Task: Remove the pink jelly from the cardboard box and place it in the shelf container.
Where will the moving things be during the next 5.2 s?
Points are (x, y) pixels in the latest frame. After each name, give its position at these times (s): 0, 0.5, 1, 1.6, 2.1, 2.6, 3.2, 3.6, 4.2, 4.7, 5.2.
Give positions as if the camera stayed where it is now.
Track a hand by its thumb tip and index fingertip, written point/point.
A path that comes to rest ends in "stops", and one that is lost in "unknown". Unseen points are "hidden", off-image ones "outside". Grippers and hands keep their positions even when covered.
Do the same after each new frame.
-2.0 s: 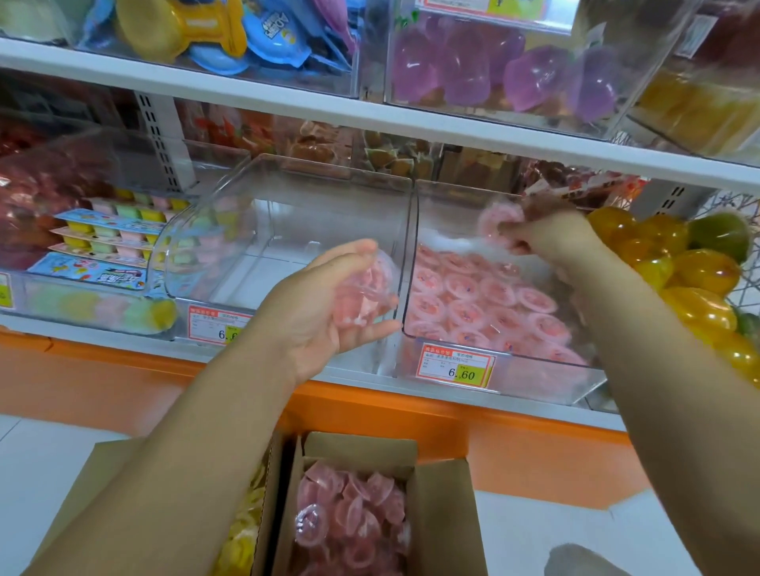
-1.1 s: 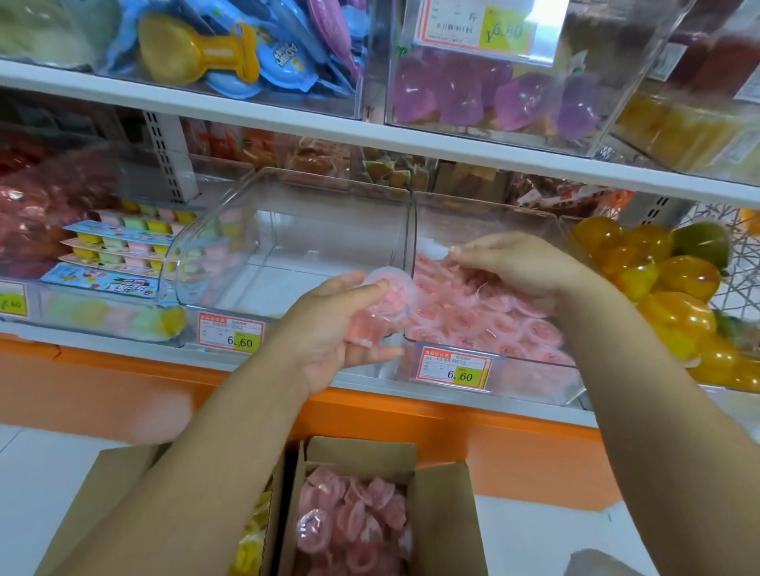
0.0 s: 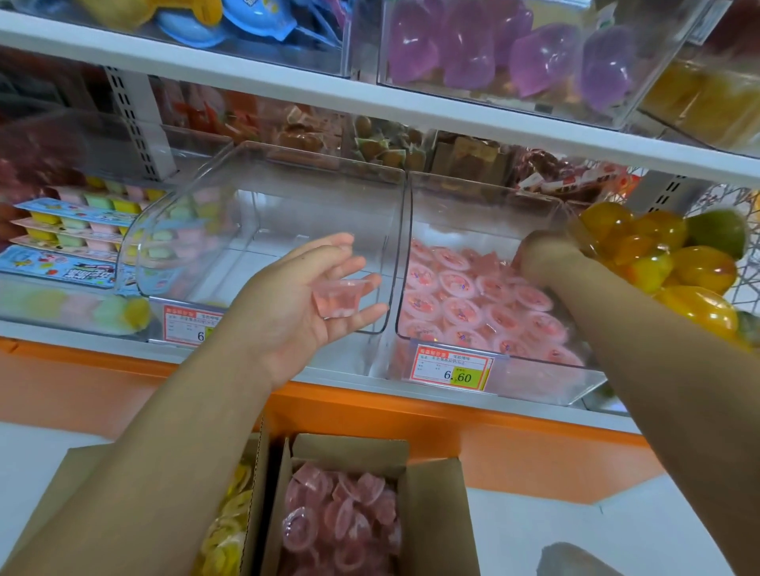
pink jelly cup: (338, 298) (338, 304) (337, 305) (395, 306) (457, 223) (425, 241) hidden hidden hidden hidden hidden
left hand: (349, 249)/(358, 235) (350, 252)/(359, 241) (350, 254)/(358, 242) (403, 303)/(405, 212) (312, 233)/(313, 198) (303, 236)/(309, 208) (302, 233)/(307, 204) (308, 271)/(329, 252) (333, 566)/(336, 567) (321, 475)/(311, 497) (318, 460)/(327, 496)
right hand: (528, 259)/(529, 262) (515, 255)/(510, 250) (498, 269)/(487, 249) (412, 281)/(410, 308) (450, 220)/(460, 226) (414, 223)/(434, 236) (414, 234)/(420, 229) (505, 183)/(486, 187) (371, 528)/(354, 546) (373, 480)/(371, 476) (357, 476)/(354, 474)

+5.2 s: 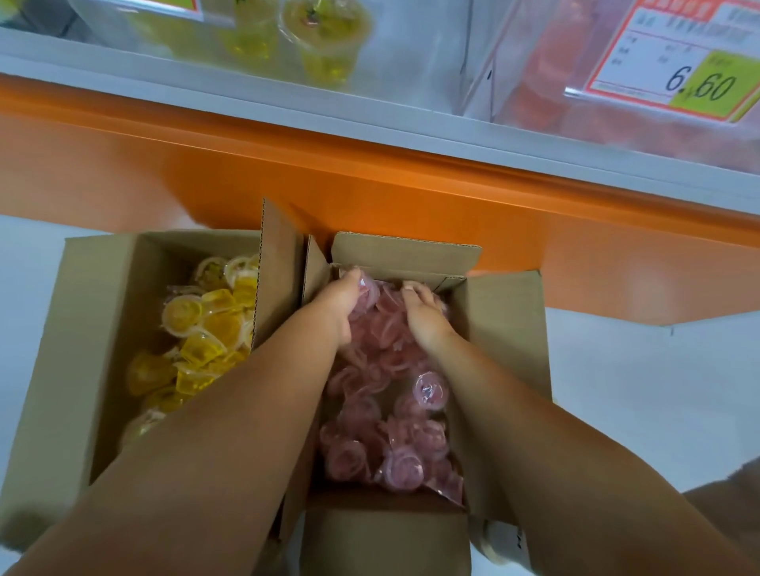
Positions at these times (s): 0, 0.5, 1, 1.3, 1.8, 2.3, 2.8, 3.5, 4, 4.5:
pink jelly cup: hidden hidden hidden hidden (451, 307) (568, 252) hidden outside outside hidden
pink jelly cup: hidden (374, 298) (382, 301) (380, 299) (401, 297) (425, 276) hidden hidden hidden hidden
pink jelly cup: hidden hidden hidden hidden (410, 338) (426, 343) hidden hidden hidden hidden
left hand: (364, 268)/(374, 305) (388, 285)/(399, 317) (378, 274)/(392, 312) (378, 281)/(400, 312) (409, 260)/(430, 307) (438, 212)/(517, 275) unknown
right hand: (409, 287)/(404, 285) (407, 284)/(392, 293) (399, 295)/(375, 312) (393, 295)/(375, 302) (421, 299)/(446, 270) (552, 226)/(549, 216) unknown

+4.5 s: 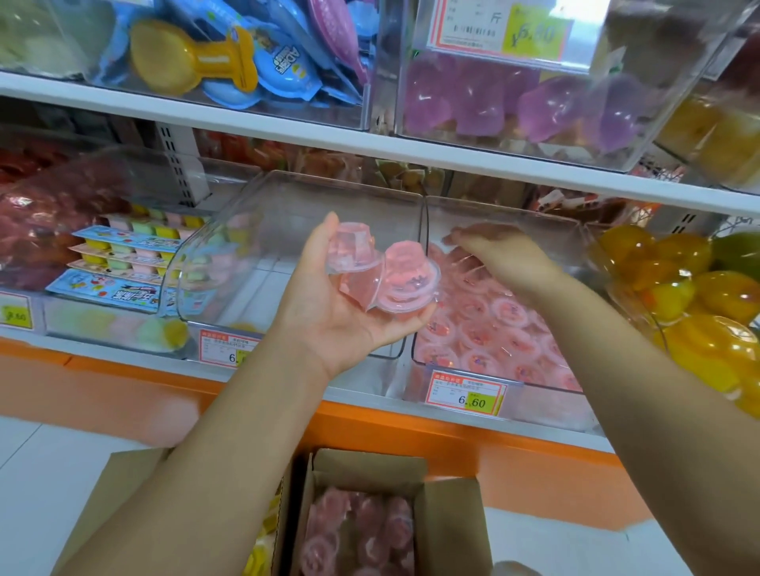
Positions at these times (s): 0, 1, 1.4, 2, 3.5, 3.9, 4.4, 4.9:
pink jelly cup: (405, 266) (504, 241) (498, 270) hidden hidden hidden hidden hidden
pink jelly cup: (407, 296) (409, 283) (413, 288) (433, 296) hidden hidden hidden hidden
pink jelly cup: (351, 247) (354, 240) (360, 243) (379, 239) (365, 241) (386, 258) (408, 305) (440, 337)
pink jelly cup: (361, 286) (366, 275) (370, 279) (389, 279) (376, 276) (383, 294) (396, 348) (355, 348)
left hand: (355, 214)/(395, 251) (358, 212)/(387, 247) (365, 212)/(394, 247) (377, 203)/(423, 241) (361, 206)/(391, 237) (383, 227)/(405, 254) (402, 255)/(446, 291) (377, 312)/(377, 314)
right hand: (447, 241)/(440, 245) (498, 241)/(516, 250) (488, 256)/(507, 271) (437, 264)/(431, 290) (481, 272)/(483, 259) (480, 246)/(475, 247) (409, 340)/(401, 285) (446, 331)/(454, 348)

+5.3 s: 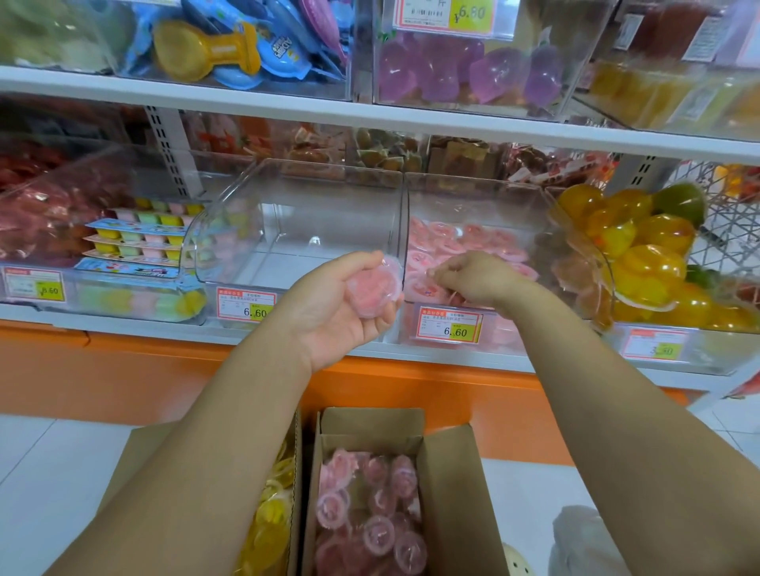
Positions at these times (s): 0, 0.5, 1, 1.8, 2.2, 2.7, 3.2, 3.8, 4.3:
pink jelly cup: (373, 289) (419, 294) (396, 290) (460, 283) (505, 293) hidden hidden hidden hidden
left hand: (389, 261)/(395, 267) (426, 269)/(425, 256) (406, 272)/(405, 258) (455, 267)/(457, 249) (482, 292)/(489, 293) (483, 304)/(484, 295) (430, 289)/(462, 319) (366, 519)/(355, 542) (356, 549)/(331, 568)
right hand: (429, 273)/(438, 290) (446, 268)/(447, 266) (477, 294)/(480, 293) (477, 279)/(461, 261) (521, 305)/(520, 304) (513, 289)/(511, 296) (517, 262)/(502, 266) (383, 564)/outside (386, 554)/(397, 569)

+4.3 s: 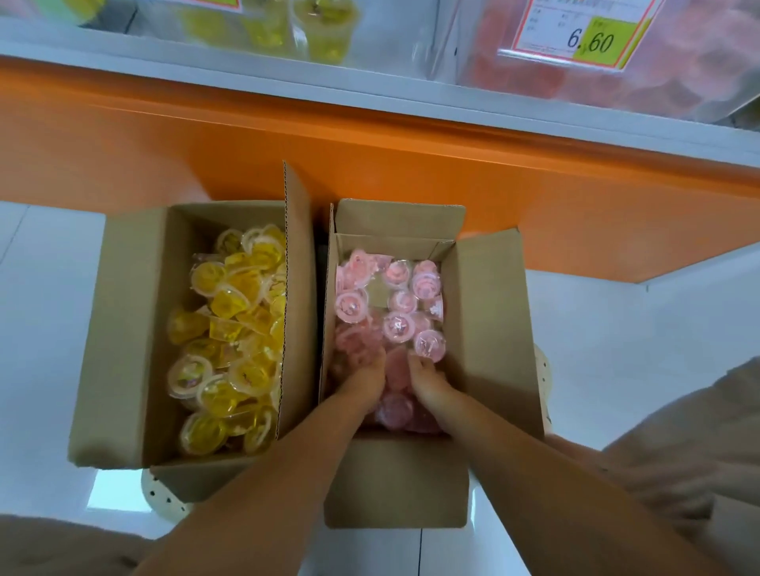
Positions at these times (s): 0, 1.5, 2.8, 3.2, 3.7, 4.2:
pink jelly cup: hidden hidden (654, 14) outside outside outside
pink jelly cup: hidden hidden (549, 35) outside (504, 17) (505, 15)
pink jelly cup: hidden (392, 323) outside outside outside outside
pink jelly cup: hidden hidden (470, 107) (457, 78) (463, 96) (462, 93)
left hand: (378, 341)/(352, 354) (397, 302)/(416, 326) outside outside outside outside
right hand: (407, 346)/(415, 357) (410, 317)/(400, 313) outside outside outside outside

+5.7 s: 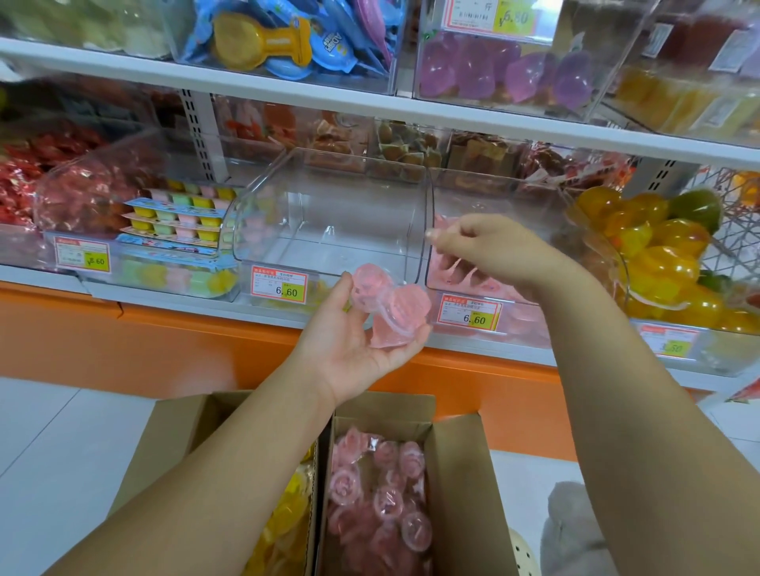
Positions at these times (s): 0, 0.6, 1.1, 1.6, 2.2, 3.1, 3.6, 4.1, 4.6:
pink jelly cup: (407, 306) (495, 236) (499, 261) hidden hidden hidden hidden hidden hidden
pink jelly cup: (369, 285) (379, 286) (373, 290) (380, 293) (414, 294) (526, 282) hidden hidden hidden
pink jelly cup: hidden hidden hidden hidden (437, 336) (426, 326) (433, 320) (489, 263) hidden
pink jelly cup: (389, 334) (396, 328) (385, 332) (393, 338) (413, 342) (407, 340) (411, 335) (423, 332) (406, 334)
left hand: (362, 268)/(400, 282) (364, 269)/(404, 290) (362, 270)/(398, 293) (368, 272)/(405, 297) (406, 267)/(441, 298) (408, 284)/(430, 296) (407, 278)/(435, 288) (425, 289)/(441, 276) (406, 293)/(427, 285)
right hand: (427, 234)/(440, 256) (505, 227)/(498, 231) (484, 256)/(498, 266) (470, 259)/(469, 261) (411, 295)/(414, 295) (530, 270)/(515, 268) (486, 260)/(476, 258) (492, 254)/(496, 238) (547, 268)/(549, 271)

